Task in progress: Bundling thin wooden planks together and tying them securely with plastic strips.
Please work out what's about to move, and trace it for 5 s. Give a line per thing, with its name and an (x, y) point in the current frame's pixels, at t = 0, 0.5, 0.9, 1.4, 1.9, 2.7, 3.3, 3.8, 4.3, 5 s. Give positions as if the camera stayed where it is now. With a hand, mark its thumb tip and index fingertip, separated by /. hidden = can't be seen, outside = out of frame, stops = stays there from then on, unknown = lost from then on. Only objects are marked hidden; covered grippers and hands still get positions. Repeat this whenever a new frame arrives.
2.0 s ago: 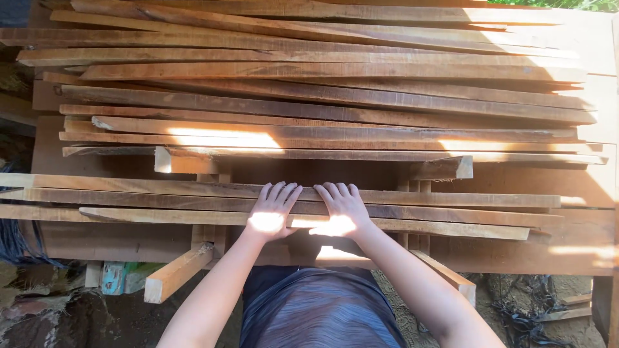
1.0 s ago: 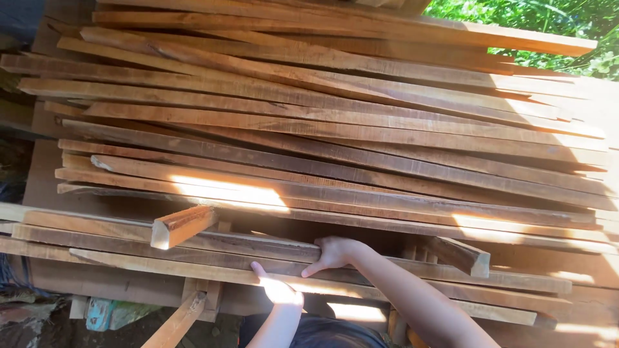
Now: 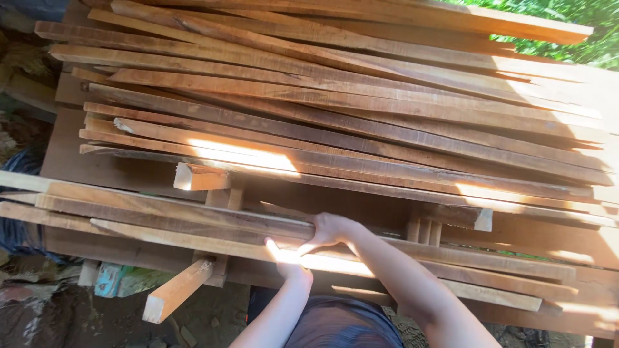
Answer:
bundle of thin wooden planks: (282, 242) (282, 251) (257, 253) (264, 240) (254, 235) (261, 235) (251, 240) (253, 232) stops
dark plastic strip: hidden hidden hidden hidden hidden hidden hidden hidden (7, 217) (97, 193)
left hand: (265, 244)/(278, 241) (262, 240)/(278, 252) (196, 293)/(203, 286) (147, 235)/(180, 222) (148, 231)/(179, 228) (164, 223)/(181, 230) (169, 238)/(179, 240) (23, 228)/(11, 227) (11, 237)/(6, 235) (71, 261)/(77, 259)
right hand: (297, 256)/(307, 233) (296, 264)/(309, 240) (236, 241)/(247, 229) (156, 222)/(187, 202) (148, 222)/(183, 209) (149, 221)/(181, 205) (155, 220)/(181, 203) outside/(6, 243) outside/(24, 212) (97, 201)/(102, 200)

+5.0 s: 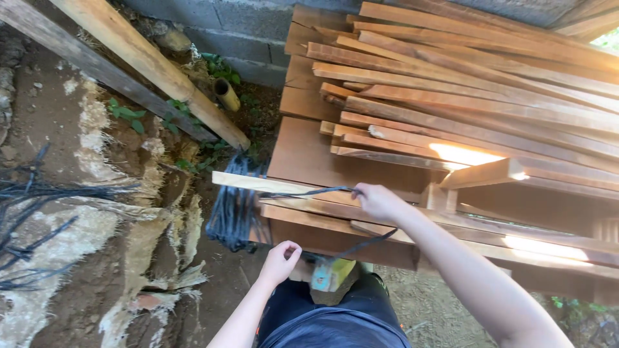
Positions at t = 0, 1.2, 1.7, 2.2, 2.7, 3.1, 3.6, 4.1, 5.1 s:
dark plastic strip: (356, 190) (412, 243) (421, 243) (420, 231) (407, 195) (397, 196) (403, 187) (395, 198) (398, 204)
left hand: (298, 252)/(299, 252) (373, 233)/(373, 237) (406, 253)/(413, 250) (428, 228)/(431, 229) (416, 205)/(422, 208) (424, 196)/(419, 197) (416, 187)/(412, 176) (396, 197)/(399, 201) (395, 262)/(385, 257)
right hand: (361, 197)/(355, 197) (383, 193)/(385, 195) (447, 205)/(432, 200) (401, 177)/(396, 192) (395, 185)/(394, 203) (408, 206)/(402, 205) (403, 206)/(403, 217) (411, 195)/(405, 202) (417, 201)/(405, 200)

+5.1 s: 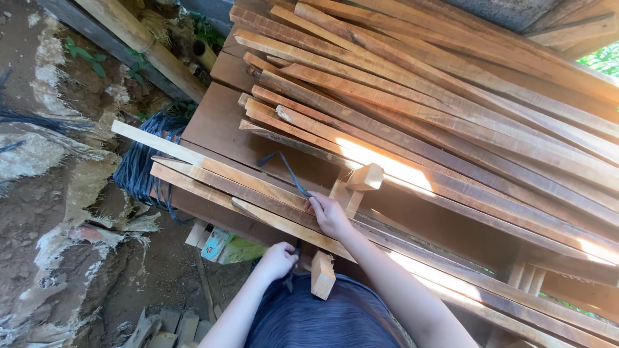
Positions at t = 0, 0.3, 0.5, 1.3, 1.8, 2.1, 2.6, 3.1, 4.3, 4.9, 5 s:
left hand: (297, 260)/(293, 253) (298, 224)/(303, 227) (310, 195)/(312, 193) (303, 229)/(302, 228) (304, 188)/(306, 190) (299, 198)/(302, 195) (309, 203)/(306, 203) (307, 200)/(305, 199) (315, 216)/(312, 231) (314, 208)/(316, 223) (312, 215)/(310, 232)
right hand: (314, 200)/(303, 197) (314, 202)/(306, 198) (307, 210)/(306, 211) (306, 207)/(303, 208) (309, 201)/(302, 203) (308, 197)/(304, 197) (313, 206)/(308, 195) (311, 209)/(308, 201) (313, 198)/(318, 201) (317, 180)/(311, 187) (319, 181)/(310, 189)

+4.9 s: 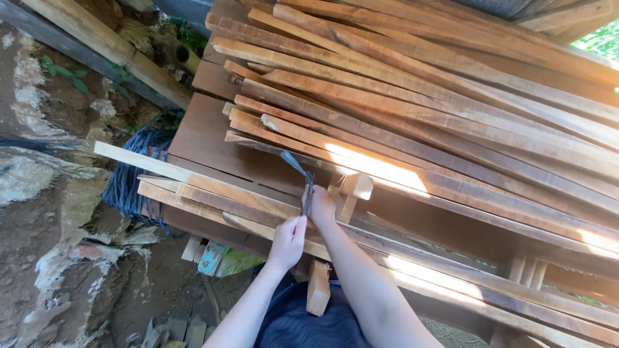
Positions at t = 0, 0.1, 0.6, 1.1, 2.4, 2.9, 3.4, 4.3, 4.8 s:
dark plastic strip: (307, 203) (305, 207) (300, 216) (296, 218) (293, 198) (311, 209) (303, 209) (295, 197) (302, 200)
left hand: (305, 218)/(308, 234) (302, 226)/(302, 244) (298, 233)/(284, 211) (291, 224)/(290, 205) (291, 189)/(298, 206) (315, 224)/(308, 235) (310, 224)/(302, 238) (299, 184)/(298, 187) (294, 212)/(294, 211)
right hand: (308, 186)/(303, 193) (310, 187)/(302, 195) (311, 179)/(311, 189) (297, 205)/(303, 203) (305, 192)/(302, 203) (304, 193)/(305, 204) (307, 199)/(298, 201) (299, 193)/(297, 201) (300, 197)/(302, 204)

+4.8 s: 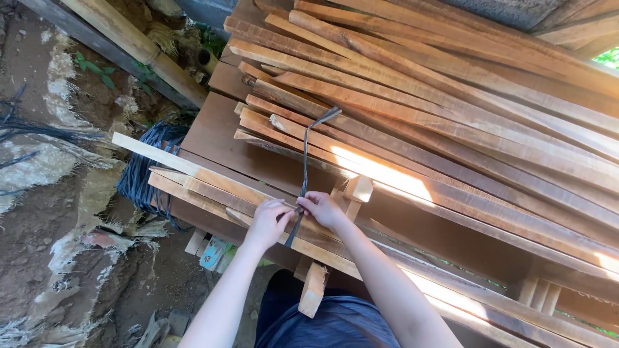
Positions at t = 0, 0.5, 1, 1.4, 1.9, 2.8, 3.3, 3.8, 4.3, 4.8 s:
left hand: (292, 214)/(292, 213) (297, 208)/(295, 208) (298, 214)/(297, 212) (298, 211)/(296, 210) (292, 206)/(292, 206) (299, 194)/(298, 209) (298, 181)/(296, 194) (300, 188)/(305, 197) (295, 184)/(288, 189) (303, 181)/(302, 199)
right hand: (300, 200)/(301, 207) (302, 211)/(302, 205) (309, 214)/(308, 217) (306, 217)/(303, 203) (314, 218)/(306, 219) (304, 224)/(312, 223) (300, 232)/(307, 233) (309, 214)/(313, 206) (313, 215)/(308, 212) (305, 225)/(309, 215)

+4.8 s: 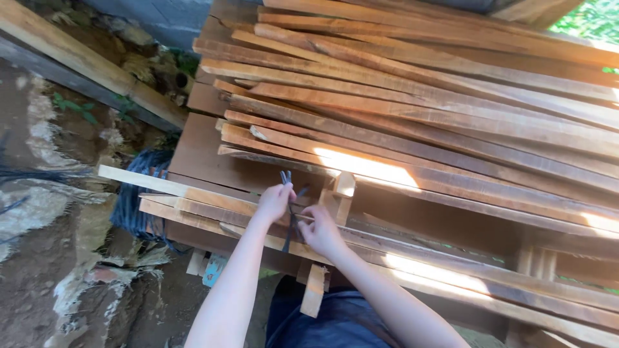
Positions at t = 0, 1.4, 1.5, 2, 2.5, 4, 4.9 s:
bundle of thin wooden planks: (375, 251) (375, 251) (375, 251) (371, 247) (371, 246) (346, 251) (346, 251)
dark plastic strip: hidden hidden hidden hidden hidden (137, 229) (157, 215)
left hand: (291, 184)/(294, 201) (297, 209)/(296, 209) (297, 210)/(296, 210) (271, 213)/(273, 235) (263, 222)/(278, 229) (151, 228)/(146, 225) (157, 237)/(155, 233)
right hand: (299, 226)/(302, 215) (302, 182)/(297, 193) (302, 182)/(298, 193) (282, 216)/(299, 220) (273, 221)/(292, 218) (139, 242)/(144, 233) (162, 225)/(154, 229)

